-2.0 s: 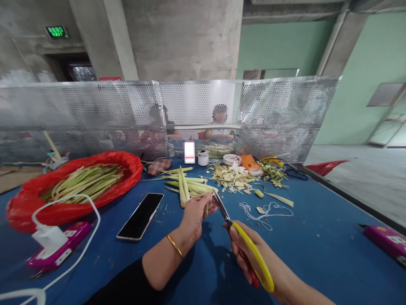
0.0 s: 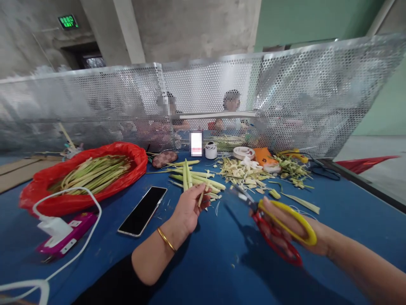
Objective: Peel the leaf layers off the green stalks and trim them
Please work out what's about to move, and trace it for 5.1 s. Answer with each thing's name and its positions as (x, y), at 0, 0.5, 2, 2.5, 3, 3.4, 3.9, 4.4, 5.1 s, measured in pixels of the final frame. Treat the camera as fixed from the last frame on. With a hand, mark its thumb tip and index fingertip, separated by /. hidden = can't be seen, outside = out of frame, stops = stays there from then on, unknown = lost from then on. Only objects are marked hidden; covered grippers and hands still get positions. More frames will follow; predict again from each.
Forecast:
scissors with red and yellow handles: (261, 211) (259, 219) (258, 226) (258, 223) (256, 224) (255, 224) (256, 223) (254, 221) (253, 221)
small tied stalk piece with leaf strips: (203, 195) (213, 196) (214, 198) (211, 201) (215, 199) (216, 194) (216, 201) (216, 204) (218, 208)
left hand: (204, 185)/(207, 186) (218, 194)/(216, 193) (218, 191)/(215, 191) (215, 188)/(211, 188) (211, 190)/(208, 188) (215, 193)/(214, 190) (220, 192)/(218, 193) (215, 193)/(218, 194) (216, 197)/(220, 200)
right hand: (255, 202)/(253, 219) (252, 226)/(248, 213) (252, 235)/(244, 216) (251, 236)/(246, 209) (248, 239)/(243, 210) (250, 237)/(243, 212) (251, 235)/(245, 210) (249, 231)/(246, 205) (250, 232)/(247, 205)

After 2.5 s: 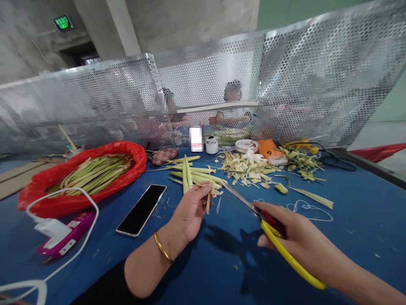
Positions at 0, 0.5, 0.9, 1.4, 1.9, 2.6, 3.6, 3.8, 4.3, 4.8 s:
scissors with red and yellow handles: (263, 221) (260, 222) (259, 222) (260, 222) (258, 219) (257, 219) (257, 221) (271, 210) (265, 211) (267, 205)
small tied stalk piece with leaf strips: (210, 198) (215, 196) (215, 191) (215, 198) (216, 201) (218, 205) (219, 206) (218, 207) stops
left hand: (213, 185)/(210, 184) (209, 186)/(207, 185) (214, 189)/(213, 186) (219, 189)/(217, 189) (214, 189)/(218, 191) (216, 193)/(220, 197) (218, 194)/(223, 198) (217, 192)/(222, 197) (216, 189)/(215, 191) (224, 194)/(220, 193)
right hand: (255, 235)/(249, 206) (251, 239)/(246, 207) (253, 236)/(246, 210) (255, 234)/(248, 207) (253, 230)/(248, 202) (253, 231)/(250, 202) (259, 226)/(251, 204) (263, 216)/(259, 196) (256, 221)/(254, 198) (270, 212)/(270, 199)

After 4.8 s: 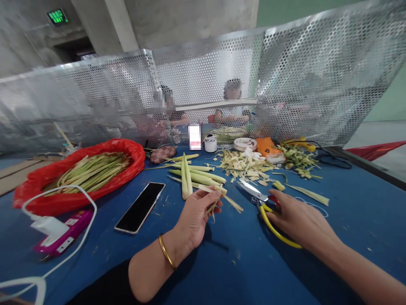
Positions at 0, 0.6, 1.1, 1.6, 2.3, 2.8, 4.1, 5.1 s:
scissors with red and yellow handles: (265, 202) (267, 210) (263, 218) (263, 218) (265, 216) (266, 217) (266, 222) (243, 240)
small tied stalk piece with leaf strips: (214, 203) (202, 192) (208, 193) (209, 194) (208, 194) (226, 203) (226, 205) (231, 205)
left hand: (222, 191)/(218, 190) (206, 179)/(202, 178) (211, 183)/(205, 181) (213, 184)/(206, 182) (210, 183)/(205, 180) (228, 196)/(226, 203) (228, 200)/(231, 207) (233, 205)/(229, 202)
right hand: (268, 209)/(267, 196) (279, 218)/(260, 201) (268, 223)/(254, 211) (258, 223)/(269, 236) (259, 219)/(257, 221) (268, 235)/(251, 208) (260, 230)/(254, 225) (237, 210)/(238, 206)

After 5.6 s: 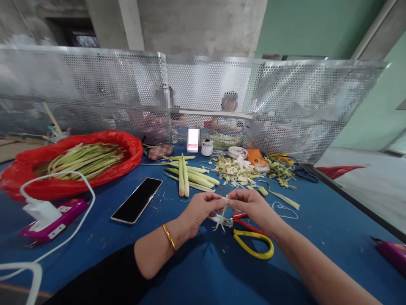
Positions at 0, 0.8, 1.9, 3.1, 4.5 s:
scissors with red and yellow handles: (237, 226) (237, 226) (237, 226) (247, 208) (247, 213)
small tied stalk piece with leaf strips: (225, 209) (222, 198) (224, 202) (202, 188) (208, 194)
left hand: (229, 199)/(226, 202) (231, 201)/(225, 197) (232, 202)/(226, 200) (203, 177)/(202, 176) (213, 185)/(211, 184)
right hand: (225, 201)/(228, 204) (227, 210)/(232, 221) (227, 214)/(233, 223) (246, 222)/(240, 200) (241, 222)/(236, 206)

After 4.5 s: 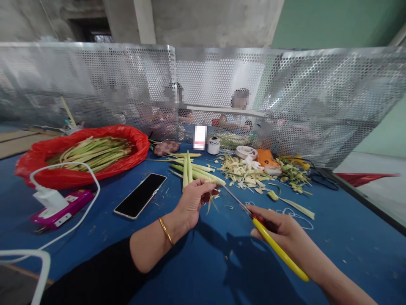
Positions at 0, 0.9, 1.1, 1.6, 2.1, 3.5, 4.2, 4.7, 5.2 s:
left hand: (218, 185)/(216, 184) (218, 184)/(213, 185) (217, 183)/(211, 185) (217, 183)/(209, 184) (215, 181)/(205, 183) (218, 187)/(209, 186) stops
right hand: (247, 228)/(241, 209) (244, 230)/(241, 207) (247, 225)/(245, 202) (246, 229)/(243, 205) (248, 229)/(243, 207) (247, 231)/(241, 209) (247, 231)/(241, 209) (247, 231)/(241, 210) (248, 231)/(242, 223)

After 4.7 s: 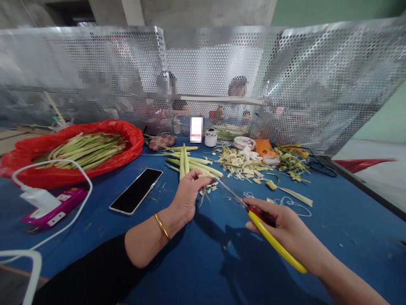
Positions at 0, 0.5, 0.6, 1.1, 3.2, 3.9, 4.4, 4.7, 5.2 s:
scissors with red and yellow handles: (251, 213) (252, 214) (252, 214) (257, 204) (264, 215) (246, 217) (235, 222) (233, 222) (240, 224)
small tied stalk piece with leaf strips: (205, 188) (206, 188) (206, 188) (215, 182) (223, 200) (220, 188) (222, 192) (219, 189) (210, 187)
left hand: (213, 179)/(204, 180) (213, 179)/(205, 180) (213, 179)/(206, 179) (223, 182)/(219, 182) (227, 193)/(233, 200) (225, 189)/(225, 188) (228, 192)/(227, 188) (226, 189)/(223, 185) (215, 176)/(216, 179)
right hand: (244, 222)/(238, 202) (244, 222)/(240, 214) (244, 222)/(238, 213) (246, 213)/(242, 195) (262, 225)/(251, 201) (254, 223)/(246, 207) (245, 225)/(240, 221) (251, 231)/(238, 219) (261, 237)/(238, 209)

